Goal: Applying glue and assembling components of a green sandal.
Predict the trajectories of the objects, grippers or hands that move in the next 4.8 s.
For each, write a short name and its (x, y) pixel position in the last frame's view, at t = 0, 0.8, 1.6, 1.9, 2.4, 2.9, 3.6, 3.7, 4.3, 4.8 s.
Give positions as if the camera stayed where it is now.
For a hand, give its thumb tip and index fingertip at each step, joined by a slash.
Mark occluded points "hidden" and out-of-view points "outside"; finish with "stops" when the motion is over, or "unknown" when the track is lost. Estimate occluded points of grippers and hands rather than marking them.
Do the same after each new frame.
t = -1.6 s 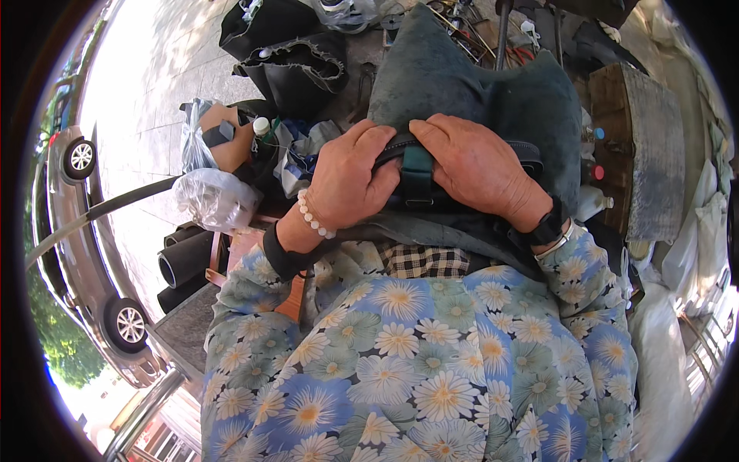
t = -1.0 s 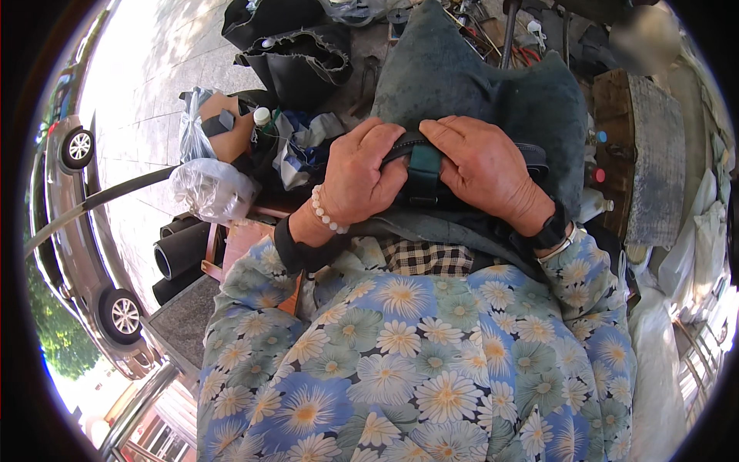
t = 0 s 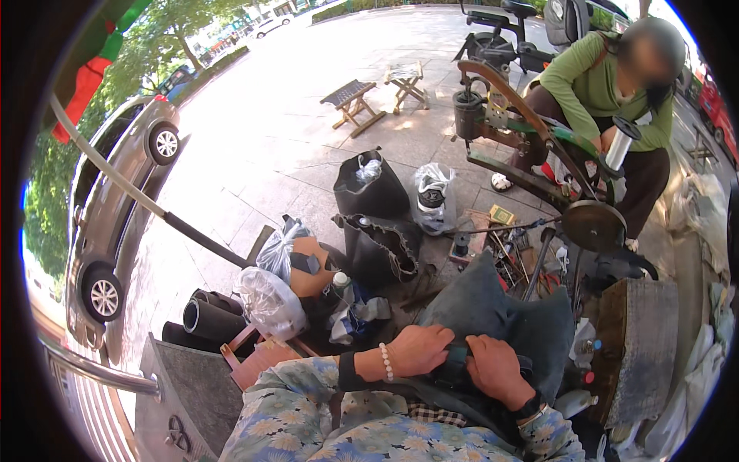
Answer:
left hand: (443, 355)/(448, 337) (442, 351)/(449, 338) (439, 353)/(440, 336) (440, 354)/(440, 341) (440, 354)/(441, 341) (440, 355)/(438, 344) (439, 358)/(437, 347) (437, 359)/(436, 348) (437, 360)/(442, 345) (438, 357)/(442, 344)

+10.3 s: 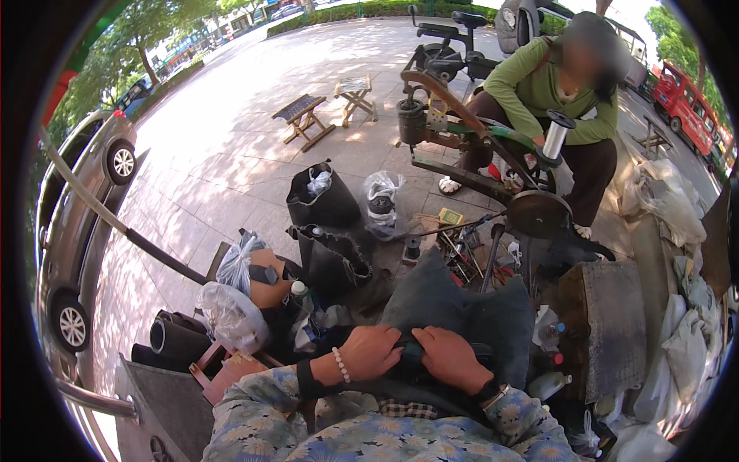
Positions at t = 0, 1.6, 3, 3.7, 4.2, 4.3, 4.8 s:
black sandal with green straps: (416, 357) (416, 355) (421, 356) (414, 355) (428, 358) (438, 358) (443, 345)
left hand: (398, 352)/(396, 336) (395, 351)/(393, 341) (398, 350)/(406, 333) (400, 354)/(406, 337) (395, 351)/(401, 334) (395, 350)/(401, 334) (403, 315)/(413, 293)
right hand: (424, 356)/(415, 334) (419, 352)/(414, 334) (424, 351)/(419, 335) (427, 351)/(419, 332) (447, 355)/(445, 336) (461, 353)/(459, 332) (495, 357)/(474, 350)

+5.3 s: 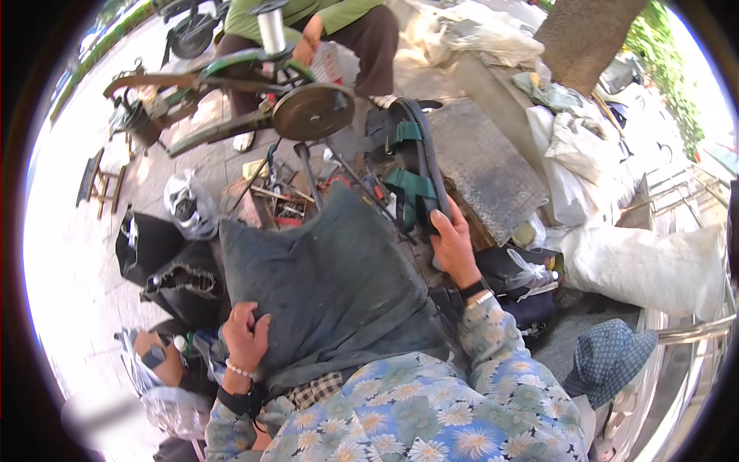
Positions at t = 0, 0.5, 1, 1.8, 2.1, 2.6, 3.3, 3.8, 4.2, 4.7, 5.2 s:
black sandal with green straps: (417, 176) (405, 126) (392, 105) (340, 21) (340, 21) (340, 21) (340, 21) (340, 21) (368, 74) (375, 91) (379, 175)
left hand: (267, 319)/(256, 308) (266, 315)/(258, 306) (269, 317)/(259, 307) (272, 316)/(261, 307) (271, 316)/(260, 307) (270, 316)/(260, 307) (271, 314)/(261, 305) (269, 312)/(259, 304) (270, 315)/(260, 305) (268, 314)/(258, 304) (305, 338)/(284, 278)
right hand: (437, 212)/(435, 190) (425, 144)/(405, 144) (425, 112)/(394, 111) (381, 136)/(372, 140) (379, 110)/(369, 111) (390, 101)/(379, 100) (387, 85)/(380, 86) (384, 95)/(381, 92) (388, 113)/(406, 81) (415, 114)/(423, 105) (427, 241)/(450, 234)

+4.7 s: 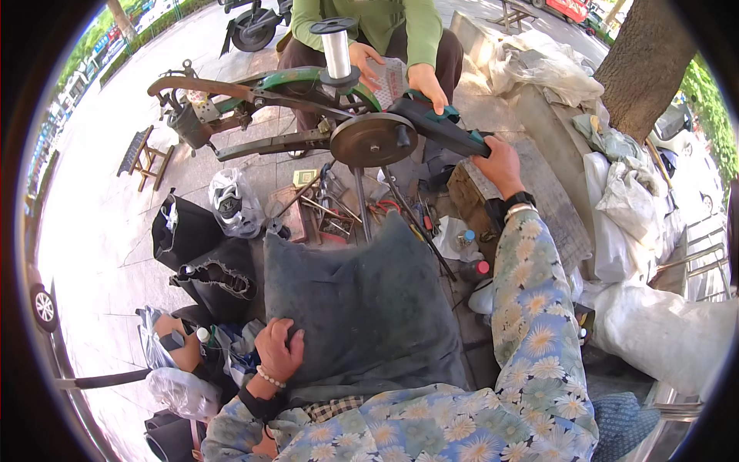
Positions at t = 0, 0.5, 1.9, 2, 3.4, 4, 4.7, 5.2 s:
black sandal with green straps: (439, 126) (439, 248) (319, 345) (323, 342) (277, 330) (246, 291) (250, 291) (320, 332)
small white glue bottle: hidden hidden (188, 272) (188, 272) (188, 272) (192, 271) (184, 275) (264, 339)
left hand: (299, 334)/(291, 325) (333, 373)/(322, 314) (307, 334)/(319, 311) (305, 330)/(315, 308) (204, 295)/(204, 292) (197, 275)/(191, 273) (183, 279)/(180, 283) (254, 342)/(254, 331)
right hand: (477, 156)/(486, 147) (470, 305)/(494, 301) (320, 320)/(342, 250) (318, 322)/(340, 251) (312, 322)/(307, 256) (303, 310)/(317, 244) (307, 317)/(314, 250) (326, 316)/(348, 259)

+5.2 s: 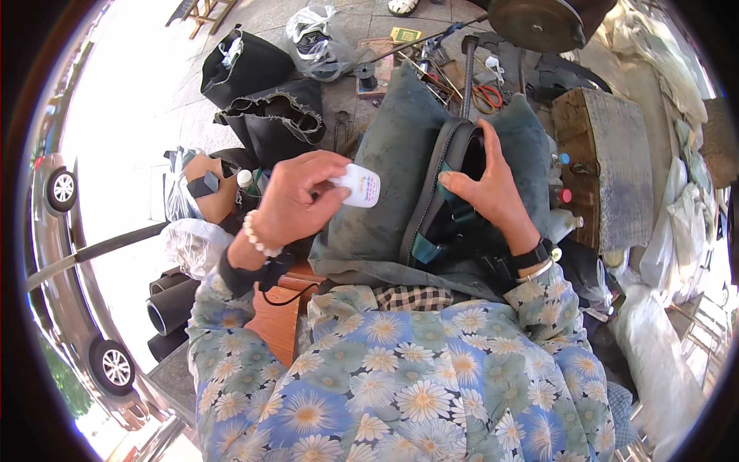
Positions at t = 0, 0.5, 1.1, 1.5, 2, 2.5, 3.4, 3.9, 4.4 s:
black sandal with green straps: (442, 194) (443, 193) (438, 204) (442, 206) (440, 206) (437, 207) (437, 197) (431, 186) (429, 180)
small white glue bottle: (356, 186) (361, 167) (384, 179) (393, 180) (394, 182) (389, 193) (285, 159) (231, 119) (242, 109)
left hand: (335, 189)/(342, 173) (361, 173)/(351, 142) (375, 190)/(387, 165) (386, 187)/(398, 167) (394, 190)/(398, 172) (385, 199)/(391, 181) (281, 165)/(279, 134) (229, 117)/(218, 118) (235, 111)/(233, 114)
right hand: (444, 177)/(481, 122) (446, 171)/(482, 121) (444, 182)/(473, 122) (445, 186)/(474, 123) (441, 188)/(474, 123) (440, 188)/(471, 122) (447, 186)/(472, 118) (448, 183)/(461, 110) (446, 178)/(463, 106)

